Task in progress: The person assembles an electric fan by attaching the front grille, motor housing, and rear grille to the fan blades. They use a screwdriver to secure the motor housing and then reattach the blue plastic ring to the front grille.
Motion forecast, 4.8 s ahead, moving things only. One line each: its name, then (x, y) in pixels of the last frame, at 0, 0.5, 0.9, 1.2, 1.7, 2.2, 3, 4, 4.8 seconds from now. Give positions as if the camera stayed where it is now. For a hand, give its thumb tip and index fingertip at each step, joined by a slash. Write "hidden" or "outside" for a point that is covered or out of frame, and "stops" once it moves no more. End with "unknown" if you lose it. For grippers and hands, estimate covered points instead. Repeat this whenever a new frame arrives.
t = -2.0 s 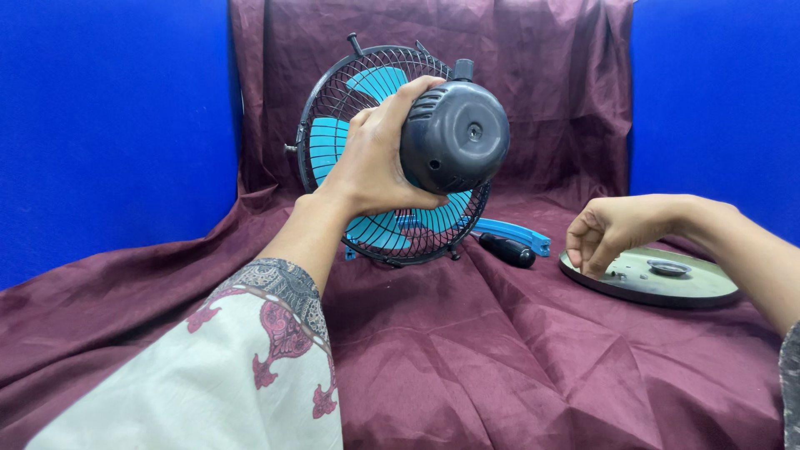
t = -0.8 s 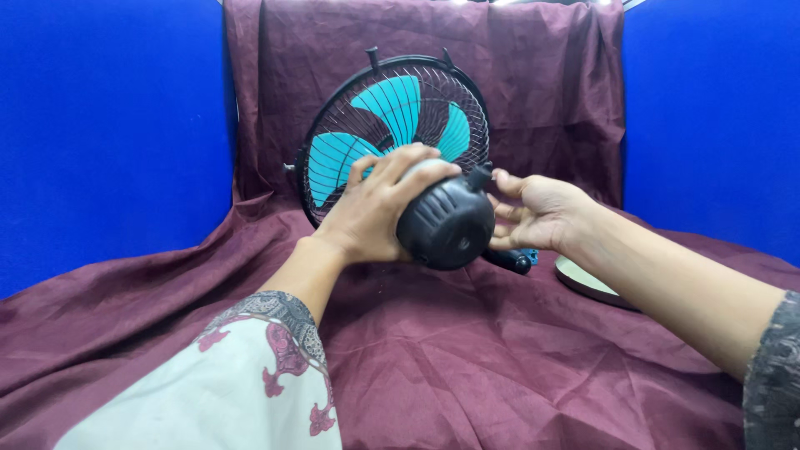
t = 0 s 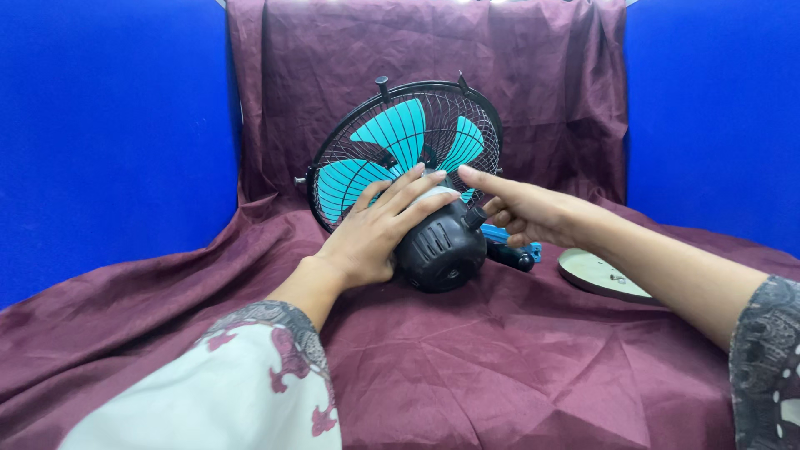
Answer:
black electric fan with turquoise blades: (412, 190) (414, 189) (409, 189) (412, 187) (404, 162) (401, 162) (406, 173) (422, 186) (438, 178)
left hand: (397, 252)/(447, 196) (400, 170)/(419, 223) (383, 178)/(421, 192) (370, 175)/(428, 192) (365, 151)/(425, 152) (363, 155)/(423, 148) (379, 168)/(434, 172) (416, 177)/(437, 191) (403, 169)/(442, 179)
right hand: (468, 170)/(487, 216) (451, 216)/(470, 258) (446, 216)/(464, 257) (447, 217)/(464, 257) (484, 147)/(482, 197) (479, 139)/(473, 136) (472, 156)/(473, 144) (461, 163)/(497, 125) (483, 160)/(529, 129)

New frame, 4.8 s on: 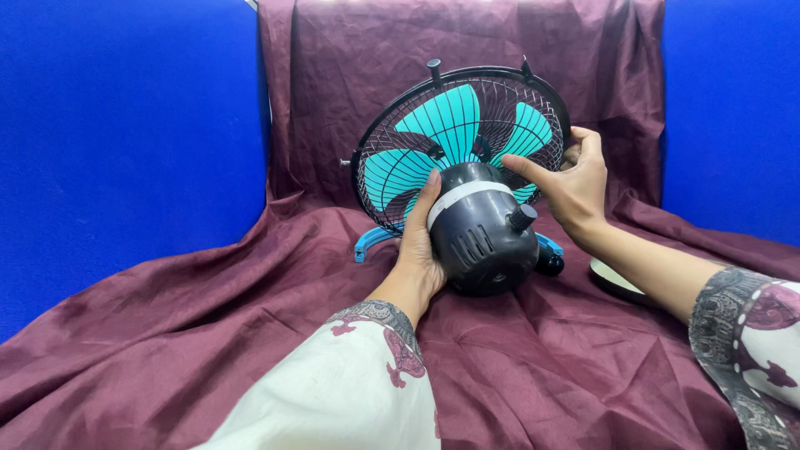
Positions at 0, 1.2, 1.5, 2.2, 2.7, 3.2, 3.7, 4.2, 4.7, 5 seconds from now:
black electric fan with turquoise blades: (465, 181) (467, 190) (467, 171) (464, 159) (466, 150) (470, 157) (470, 156) (469, 154) (471, 154) (479, 150)
left hand: (430, 173)/(469, 183) (433, 179)/(475, 194) (419, 159)/(477, 173) (402, 151)/(470, 165) (416, 136)/(471, 148) (410, 141)/(458, 188) (404, 148)/(463, 190) (405, 161)/(457, 255) (392, 179)/(452, 226) (419, 159)/(354, 198)
right hand: (511, 164)/(560, 132) (516, 209)/(565, 187) (519, 191)/(577, 182) (516, 168)/(573, 163) (535, 159)/(573, 147) (534, 149)/(573, 163) (530, 150)/(555, 154) (535, 152)/(535, 149) (529, 146)/(564, 159) (543, 142)/(554, 161)

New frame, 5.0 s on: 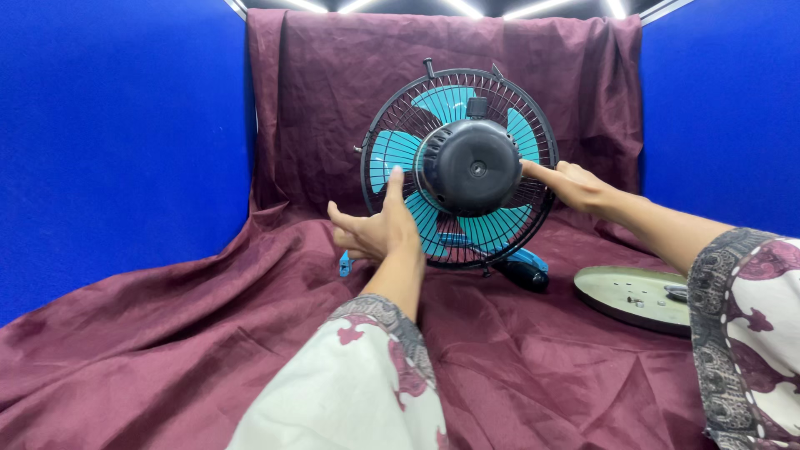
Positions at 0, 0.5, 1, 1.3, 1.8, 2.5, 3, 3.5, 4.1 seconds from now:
black electric fan with turquoise blades: (461, 169) (446, 173) (434, 174) (437, 174) stops
small silver screw: hidden hidden hidden hidden hidden (500, 153) (487, 156) (481, 160) hidden
left hand: (401, 176)/(335, 214) (397, 192)/(394, 216) (396, 187)/(365, 204) (396, 188)/(369, 206) (394, 186)/(374, 200) (395, 186)/(367, 205) stops
right hand: (524, 162)/(535, 181) (517, 164)/(544, 183) (495, 177)/(515, 134) (450, 219)/(481, 107) (535, 134)/(532, 122) (510, 158)/(507, 141) (502, 157)/(545, 130) (489, 166)/(492, 150) (484, 165)/(510, 124)

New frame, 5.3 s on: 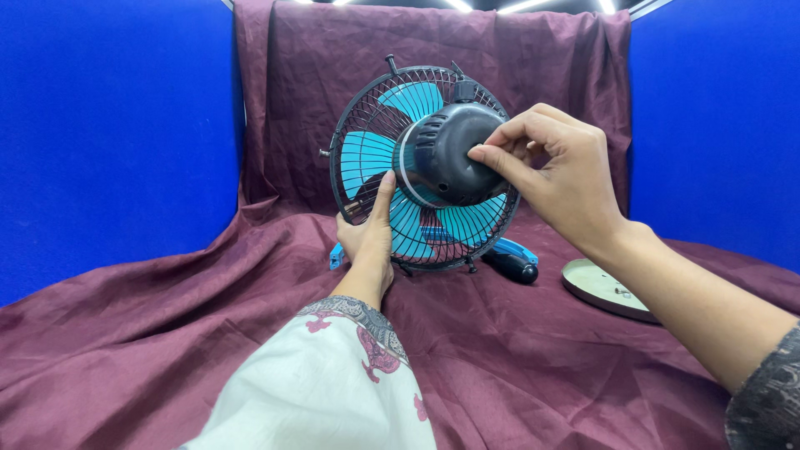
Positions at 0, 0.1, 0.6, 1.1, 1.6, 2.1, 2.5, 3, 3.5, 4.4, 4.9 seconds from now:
black electric fan with turquoise blades: (436, 165) (436, 164) (437, 165) (435, 165) (420, 164) (415, 163) (414, 163) (411, 164) (410, 164) (404, 164) (395, 163)
black-handled screwdriver: (509, 265) (509, 265) (509, 265) (509, 265) (499, 260) (547, 210) (609, 170) (639, 125) (624, 123) (614, 125) (603, 117)
left hand: (394, 177)/(363, 195) (394, 178)/(364, 196) (396, 177)/(363, 198) (396, 177)/(365, 197) (390, 178)/(358, 199) (386, 176)/(349, 198) (388, 176)/(349, 199) (385, 176)/(346, 200) (385, 176)/(345, 201) (379, 178)/(336, 201) (373, 179)/(331, 202)
right hand: (479, 154)/(488, 143) (480, 158)/(483, 143) (482, 153)/(493, 146) (503, 137)/(514, 121) (508, 284)/(511, 249) (559, 195)/(572, 203) (639, 134)/(633, 153) (695, 99)/(678, 112) (672, 93)/(667, 103) (652, 105)/(657, 110) (638, 109)/(650, 88)

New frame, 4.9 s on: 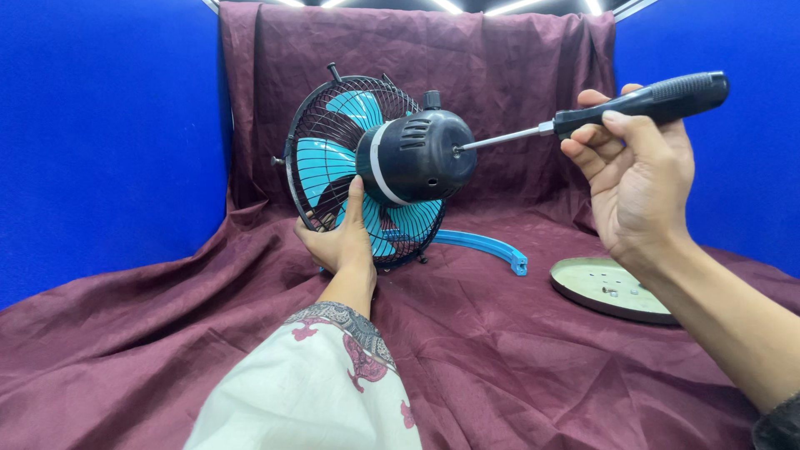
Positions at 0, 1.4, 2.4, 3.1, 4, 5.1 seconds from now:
right hand: (623, 110)/(635, 89) (603, 111)/(618, 99) (576, 105)/(576, 97) (581, 101)/(614, 90) (587, 96)/(594, 97) (583, 90)/(583, 84)

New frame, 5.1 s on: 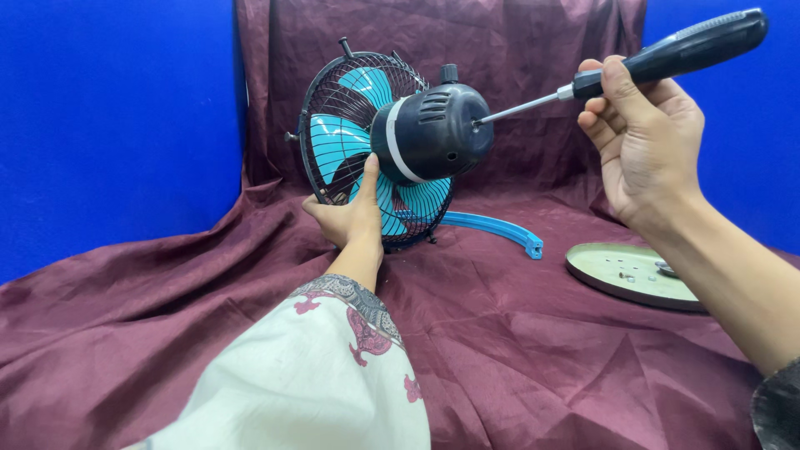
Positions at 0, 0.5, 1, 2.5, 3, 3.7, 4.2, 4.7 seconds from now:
black-handled screwdriver: (612, 77) (606, 76) (604, 78) (603, 58) (598, 64) (609, 68) (609, 71) (614, 77)
right hand: (612, 64)/(612, 59) (611, 69)/(614, 59) (596, 65)/(614, 63) (593, 48)/(603, 42) (583, 58)/(589, 56) (603, 56)/(615, 61) (601, 62)/(610, 55) (602, 70)/(612, 63)

